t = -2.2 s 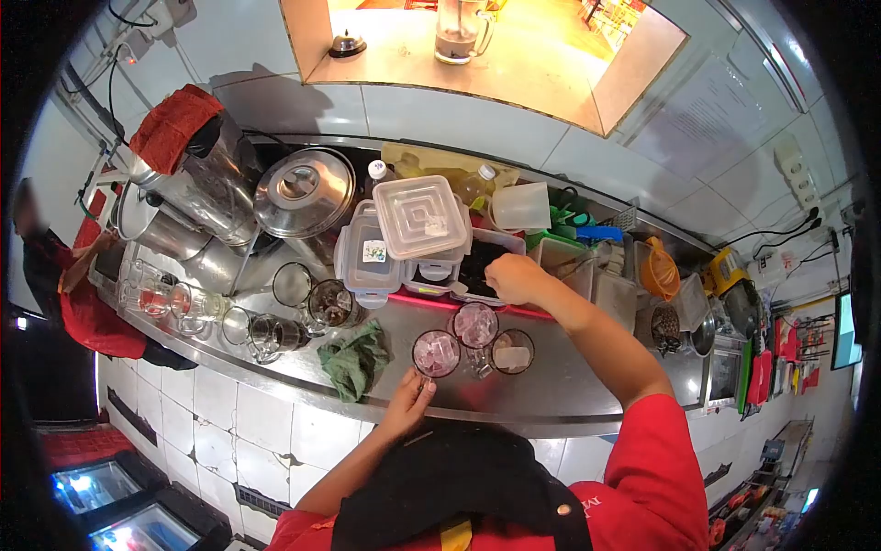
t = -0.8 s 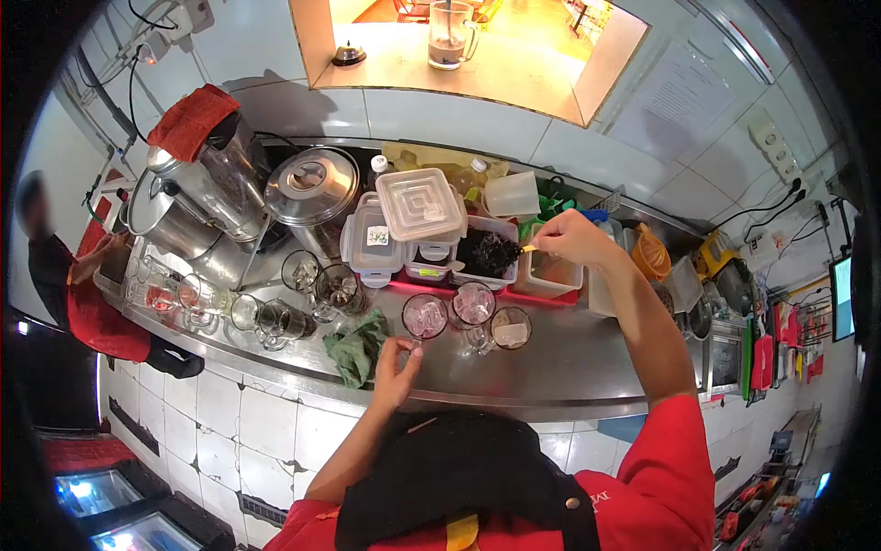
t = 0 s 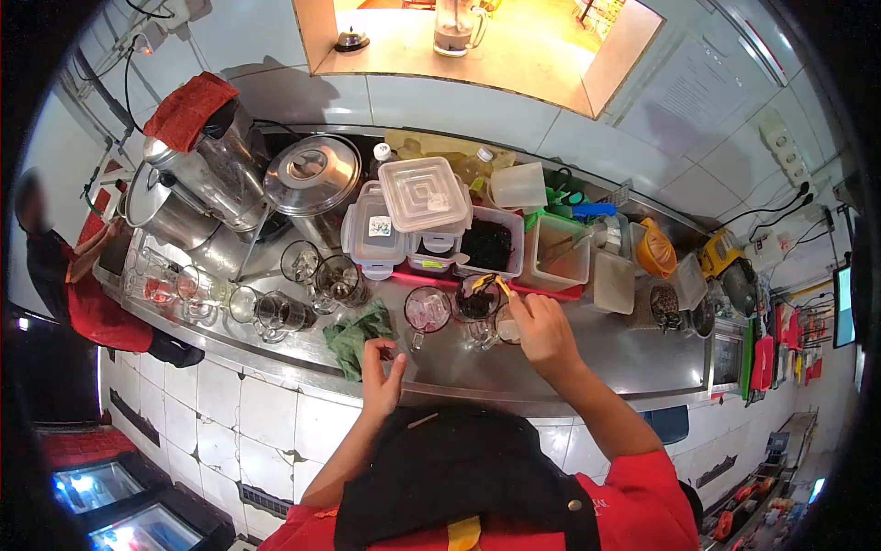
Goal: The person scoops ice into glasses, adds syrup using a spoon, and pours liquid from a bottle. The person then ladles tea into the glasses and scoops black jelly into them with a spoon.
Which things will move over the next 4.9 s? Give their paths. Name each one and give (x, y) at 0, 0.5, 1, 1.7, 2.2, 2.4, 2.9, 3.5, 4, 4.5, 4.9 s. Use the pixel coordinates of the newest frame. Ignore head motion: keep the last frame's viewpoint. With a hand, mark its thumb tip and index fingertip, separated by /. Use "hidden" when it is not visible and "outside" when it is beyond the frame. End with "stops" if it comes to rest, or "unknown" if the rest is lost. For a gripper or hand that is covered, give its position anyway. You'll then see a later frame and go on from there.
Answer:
yellow plastic spoon: (498, 282) (489, 225) (489, 251) (492, 255) (518, 236) (516, 266) (500, 282) (497, 276) (503, 273) (505, 268) (484, 224)
left hand: (403, 355)/(392, 345) (420, 352)/(409, 342) (416, 352)/(407, 341) (414, 353)/(406, 340) (416, 353)/(407, 341) (415, 354)/(406, 342) (412, 358)/(403, 345) (415, 357)/(403, 342) (414, 353)/(401, 339) (413, 355)/(401, 341) (422, 351)/(409, 336)
right hand: (515, 319)/(513, 303) (506, 245)/(502, 234) (505, 246)/(503, 248) (504, 248)/(503, 248) (538, 229)/(535, 230) (536, 260)/(532, 261) (517, 298)/(518, 298) (518, 296)/(514, 287) (523, 293)/(519, 285) (529, 285)/(523, 274) (493, 241)/(497, 240)

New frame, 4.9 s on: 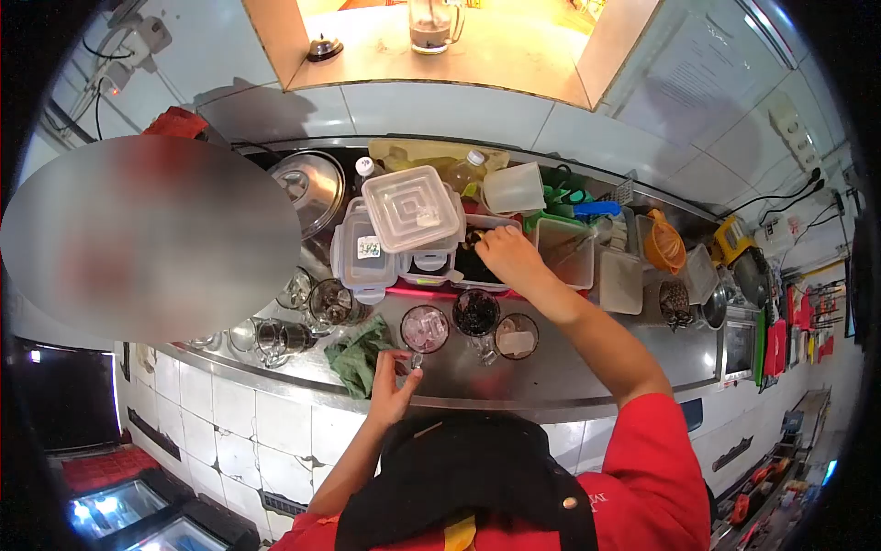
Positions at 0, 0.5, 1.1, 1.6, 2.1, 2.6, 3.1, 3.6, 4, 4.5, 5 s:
yellow plastic spoon: (479, 234) (487, 247) (496, 262) hidden hidden hidden (493, 259) (511, 255) (516, 249) (519, 250) (537, 241)
glass mug with ice and pink syrup: (424, 329) (424, 329) (424, 329) (424, 329) (424, 329) (424, 329) (415, 352) (443, 372) (454, 360) (514, 434) (603, 341)
left hand: (422, 372)/(408, 355) (430, 372)/(410, 351) (430, 366)/(417, 360) (427, 355)/(420, 358) (397, 347)/(397, 332) (422, 342)/(421, 323) (432, 340)/(431, 317) (436, 381)/(423, 392) (450, 366)/(428, 381) (488, 434)/(459, 434) (584, 351)/(565, 366)
right hand: (490, 251)/(494, 249) (488, 261)/(493, 263) (498, 261)/(495, 265) (476, 239)/(478, 239) (487, 264)/(481, 257) (486, 257)/(484, 253) (495, 253)/(502, 261) (519, 249)/(519, 253) (527, 243)/(527, 249) (531, 243)/(531, 251) (549, 233)/(549, 241)

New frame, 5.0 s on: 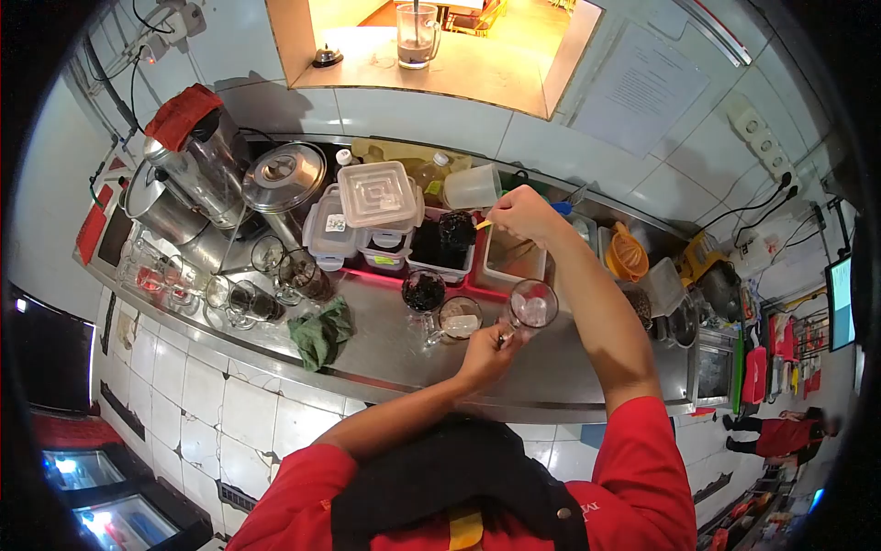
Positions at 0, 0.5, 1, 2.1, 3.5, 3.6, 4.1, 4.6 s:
yellow plastic spoon: (480, 225) (512, 235) (534, 290) (425, 257) (515, 247) (537, 272) (536, 324) (437, 229)
glass mug with ice and pink syrup: (531, 306) (516, 278) (518, 291) (511, 325) (523, 316) (523, 318) (518, 324) (518, 325)
left hand: (526, 334)/(506, 348) (519, 307)/(509, 324) (521, 322)/(512, 339) (513, 345)/(502, 344) (518, 342)/(513, 338) (517, 343)/(513, 339) (511, 353)/(506, 347) (507, 365)/(497, 333)
right hand: (492, 217)/(492, 225) (528, 223)/(529, 232) (551, 317)/(549, 307) (433, 258)/(434, 258) (543, 237)/(537, 246) (565, 266)/(560, 272) (545, 354)/(547, 339) (483, 271)/(483, 245)

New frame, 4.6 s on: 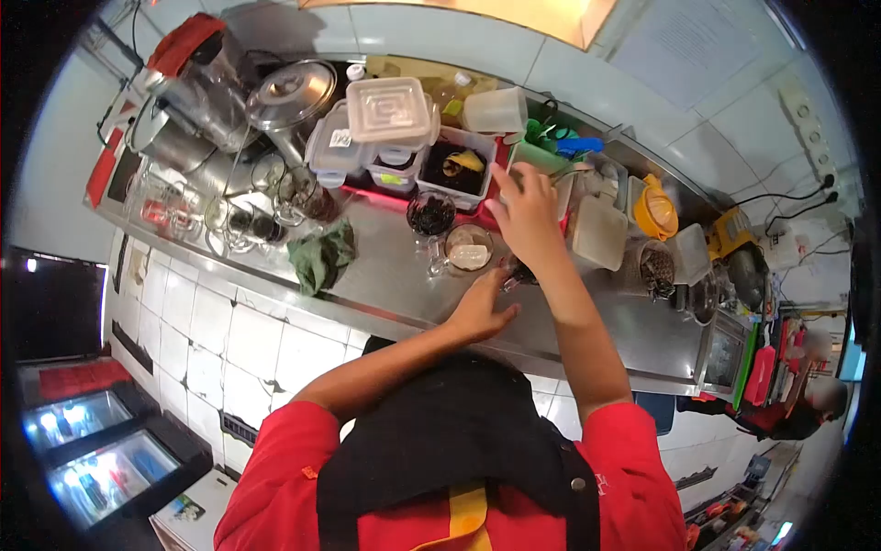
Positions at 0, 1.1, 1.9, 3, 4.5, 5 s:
cream plastic container lid: (599, 231) (599, 231) (599, 231) (599, 231) (627, 187) (610, 179)
left hand: (514, 306)/(508, 270) (520, 288)/(525, 254) (514, 272)/(531, 258) (400, 277)/(417, 259) (319, 359)/(320, 359) (320, 336)/(314, 331)
right hand: (498, 196)/(499, 167) (531, 293)/(542, 273) (513, 311)/(514, 273) (509, 294)/(504, 269) (611, 220)/(629, 193) (572, 242)/(596, 225)

